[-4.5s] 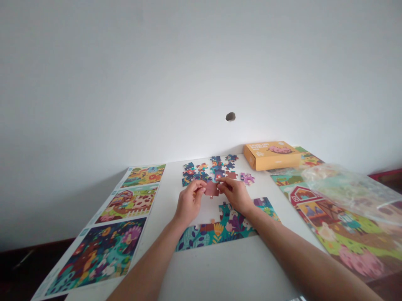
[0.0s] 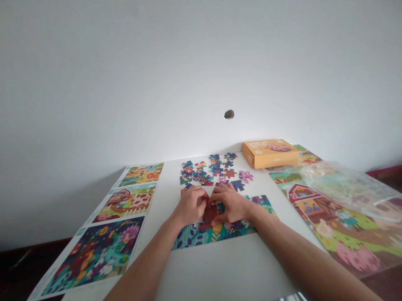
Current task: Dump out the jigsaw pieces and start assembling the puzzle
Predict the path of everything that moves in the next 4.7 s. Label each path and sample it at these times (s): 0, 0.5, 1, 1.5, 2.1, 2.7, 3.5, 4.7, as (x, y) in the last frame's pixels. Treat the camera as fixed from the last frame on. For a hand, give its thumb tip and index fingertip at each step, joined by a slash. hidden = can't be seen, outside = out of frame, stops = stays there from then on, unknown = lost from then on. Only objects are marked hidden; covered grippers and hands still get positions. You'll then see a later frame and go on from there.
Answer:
reddish-brown jigsaw piece with orange back: (210, 213) (210, 211) (208, 204) (215, 191) (217, 180) (212, 178) hidden hidden
left hand: (204, 201)/(207, 205) (204, 199)/(207, 203) (203, 190)/(207, 193) (207, 191)/(208, 194) (201, 193)/(204, 183) stops
right hand: (212, 224)/(210, 207) (210, 222)/(209, 207) (209, 205)/(210, 205) (221, 179)/(221, 186) (225, 185)/(220, 177) (221, 189)/(217, 174) (216, 194)/(215, 185) (216, 195)/(213, 181)

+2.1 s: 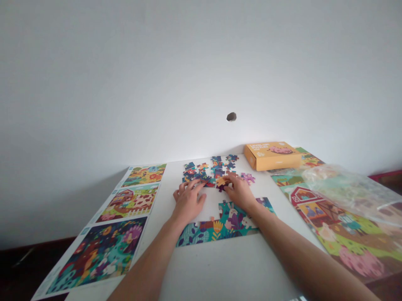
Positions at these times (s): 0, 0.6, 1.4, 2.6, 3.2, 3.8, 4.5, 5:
dark blue patterned jigsaw piece: hidden hidden (214, 187) (216, 186) (213, 187) (215, 186) (204, 214) (205, 208)
left hand: (203, 194)/(206, 184) (202, 193)/(204, 185) (203, 193)/(207, 186) (203, 192)/(207, 184) (204, 190)/(207, 186) (204, 188)/(206, 186) (205, 189)/(205, 197) (204, 188)/(206, 192)
right hand: (227, 187)/(223, 179) (223, 191)/(219, 175) (218, 196)/(217, 187) (218, 196)/(215, 183) (220, 195)/(211, 183) (220, 193)/(213, 180) (209, 209)/(203, 211) (211, 205)/(205, 205)

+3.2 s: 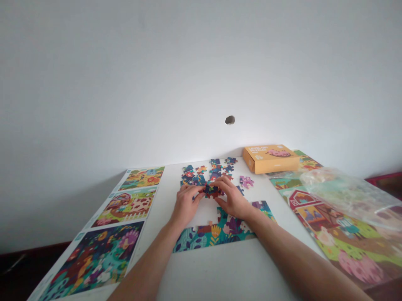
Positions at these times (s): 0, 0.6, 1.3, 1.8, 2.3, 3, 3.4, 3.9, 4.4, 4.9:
dark blue patterned jigsaw piece: (212, 191) (213, 190) (201, 219) (203, 213) (212, 188) (213, 178) stops
left hand: (202, 193)/(205, 190) (202, 192)/(205, 189) (203, 193)/(204, 201) (202, 191)/(204, 196) (204, 197)/(209, 186) (205, 199)/(209, 192) (201, 196)/(201, 187) (207, 201)/(210, 190) (207, 202)/(211, 194) (208, 202)/(211, 195)
right hand: (218, 198)/(210, 186) (218, 196)/(211, 184) (207, 214)/(201, 215) (209, 208)/(203, 209) (222, 189)/(218, 185) (229, 187)/(226, 184) (218, 199)/(212, 190) (218, 194)/(214, 190) (218, 196)/(213, 187) (216, 198)/(210, 191)

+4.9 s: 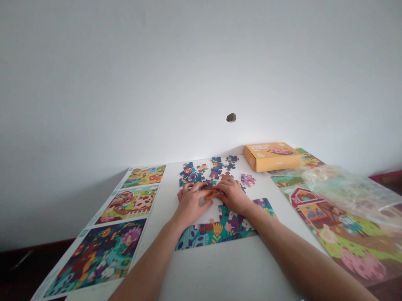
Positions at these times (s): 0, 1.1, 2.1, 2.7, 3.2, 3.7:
reddish-brown jigsaw piece with orange back: (211, 194) (212, 190) (211, 186) (213, 187) (215, 194) (213, 209)
left hand: (210, 200)/(213, 193) (207, 193)/(209, 189) (203, 188)/(207, 181) (205, 191)/(209, 182) (209, 193)/(210, 194) (208, 193)/(209, 199)
right hand: (218, 196)/(212, 189) (214, 192)/(211, 188) (222, 182)/(222, 189) (223, 182)/(222, 190) (220, 183)/(224, 192) (215, 198)/(221, 205)

